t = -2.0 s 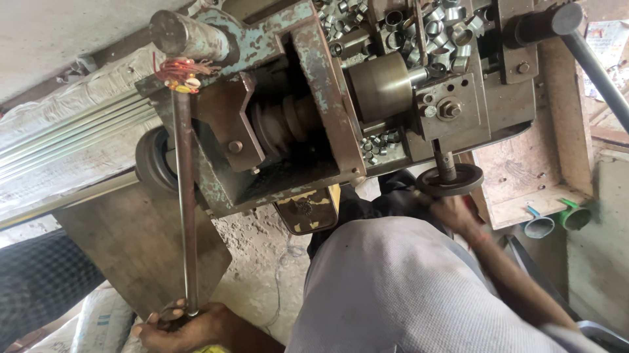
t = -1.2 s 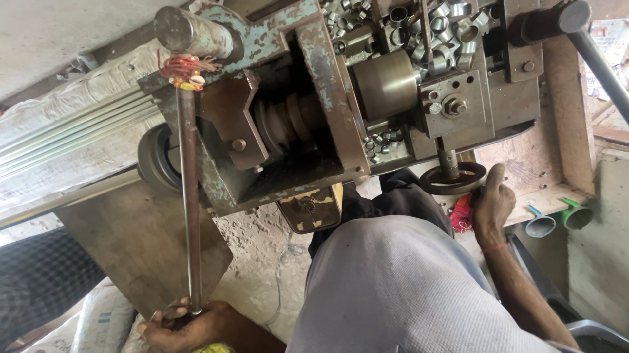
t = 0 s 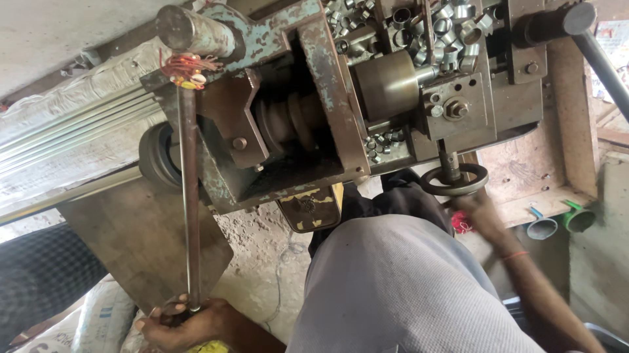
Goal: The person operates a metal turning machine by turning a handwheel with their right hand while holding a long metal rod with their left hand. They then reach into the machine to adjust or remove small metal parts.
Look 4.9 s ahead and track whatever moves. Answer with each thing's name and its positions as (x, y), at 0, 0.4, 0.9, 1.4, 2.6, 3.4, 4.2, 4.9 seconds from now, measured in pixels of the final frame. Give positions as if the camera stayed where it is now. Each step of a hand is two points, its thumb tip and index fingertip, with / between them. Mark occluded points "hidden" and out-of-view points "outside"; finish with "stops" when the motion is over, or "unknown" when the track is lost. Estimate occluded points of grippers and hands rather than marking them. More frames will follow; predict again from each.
left hand: (136, 327)/(159, 310) (170, 305)/(141, 324) (183, 298)/(138, 324) (182, 296)/(143, 326) (173, 308)/(140, 325) (181, 300)/(142, 326) (180, 306)/(150, 327) (141, 330)/(143, 319)
right hand: (453, 194)/(449, 189) (452, 181)/(441, 199) (505, 166)/(482, 198) (430, 188)/(429, 183) (430, 191)/(430, 205) (491, 174)/(469, 200) (441, 184)/(437, 178) (433, 191)/(430, 202)

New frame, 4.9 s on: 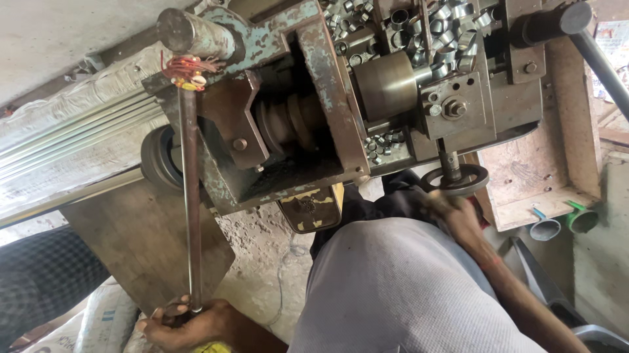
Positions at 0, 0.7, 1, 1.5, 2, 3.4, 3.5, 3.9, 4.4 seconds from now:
left hand: (144, 330)/(146, 320) (174, 310)/(147, 324) (147, 331)/(150, 316) (182, 303)/(153, 326) (165, 315)/(140, 323) (144, 329)/(164, 311) (146, 328)/(163, 310) (191, 298)/(156, 329) (164, 311)/(138, 326)
right hand: (435, 192)/(432, 203) (508, 167)/(481, 199) (425, 190)/(429, 188) (443, 195)/(442, 191) (462, 187)/(457, 189) (454, 183)/(457, 180) (467, 191)/(463, 188) (446, 184)/(444, 174) (443, 188)/(448, 182)

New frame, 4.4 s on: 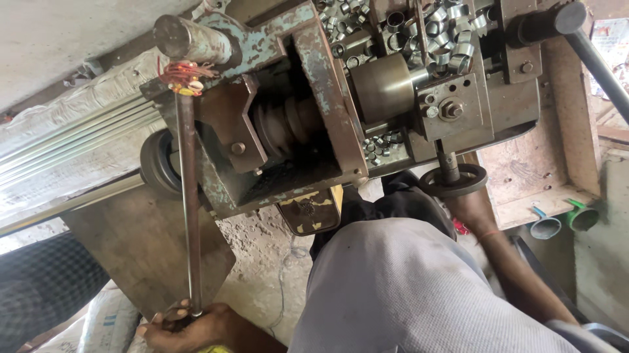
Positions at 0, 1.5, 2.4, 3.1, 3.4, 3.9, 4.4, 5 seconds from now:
left hand: (164, 314)/(138, 330) (149, 331)/(149, 330) (157, 315)/(137, 336) (170, 309)/(137, 331) (142, 331)/(162, 316) (171, 318)/(142, 340) (152, 319)/(133, 339) (185, 300)/(141, 328)
right hand: (442, 188)/(448, 182) (427, 201)/(429, 198) (447, 187)/(438, 202) (499, 172)/(476, 205) (436, 184)/(435, 176) (442, 182)/(438, 174) (453, 182)/(455, 174) (491, 166)/(467, 180)

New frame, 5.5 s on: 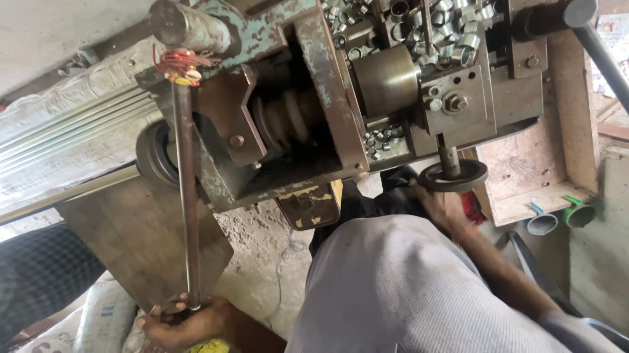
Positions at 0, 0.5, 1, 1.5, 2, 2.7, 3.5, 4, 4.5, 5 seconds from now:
black handwheel: (453, 175) (451, 177) (452, 175) (452, 178) (453, 177) (450, 177) (452, 177) (450, 177) (451, 177) (457, 190)
left hand: (184, 297)/(142, 325) (177, 307)/(149, 326) (137, 328)/(159, 311) (174, 300)/(137, 322) (165, 310)/(133, 326) (179, 302)/(151, 324) (171, 302)/(139, 323) (177, 295)/(142, 323) (178, 293)/(138, 324) (152, 333)/(149, 327)
right hand: (419, 191)/(417, 180) (442, 172)/(443, 179) (462, 181)/(456, 174) (496, 171)/(468, 173) (493, 173)/(469, 200) (433, 188)/(435, 183) (435, 188)/(432, 202) (496, 164)/(473, 193) (426, 184)/(430, 181) (457, 194)/(449, 190)

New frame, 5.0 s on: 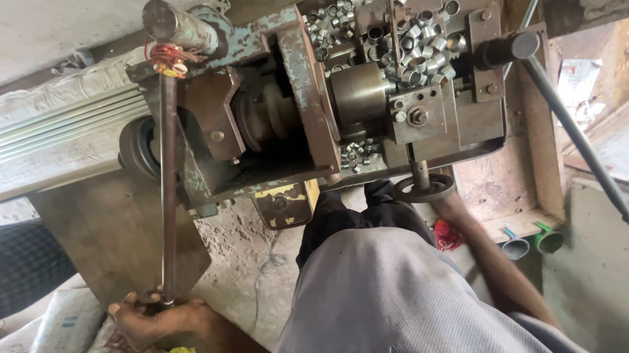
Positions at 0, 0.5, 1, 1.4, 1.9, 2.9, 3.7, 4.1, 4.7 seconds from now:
long metal lever rod: (168, 191) (192, 190) (204, 199) (212, 189) (215, 187) (208, 187) stops
bunch of small metal rings: (421, 52) (421, 52) (421, 52) (421, 52) (410, 43) (393, 45) (393, 41) (395, 45) (391, 45)
left hand: (118, 312)/(117, 310) (192, 288)/(199, 282) (227, 283)/(231, 269) (233, 274)/(230, 264) stops
right hand: (428, 197)/(422, 194) (403, 218)/(396, 208) (441, 220)/(453, 217) (448, 124)/(452, 40) (440, 99)/(424, 11) (407, 56)/(390, 48) (421, 25)/(410, 15) (404, 63)/(392, 38) (390, 68)/(389, 35)

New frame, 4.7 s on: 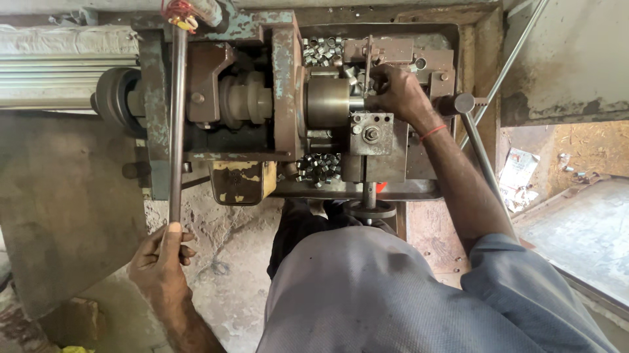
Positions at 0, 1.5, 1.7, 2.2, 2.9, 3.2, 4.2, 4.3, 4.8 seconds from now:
left hand: (173, 228)/(173, 224) (172, 225)/(176, 227) (172, 227)/(177, 230) (172, 227)/(179, 231) (172, 230)/(178, 233) (173, 226)/(185, 234) (175, 225)/(181, 230) stops
right hand: (369, 100)/(375, 74) (431, 65)/(429, 55) (429, 38)/(440, 24) (399, 92)/(424, 74) (434, 138)/(439, 134) (481, 107)/(484, 103) (454, 143)/(454, 138) (443, 151)/(440, 148) (395, 130)/(424, 106)

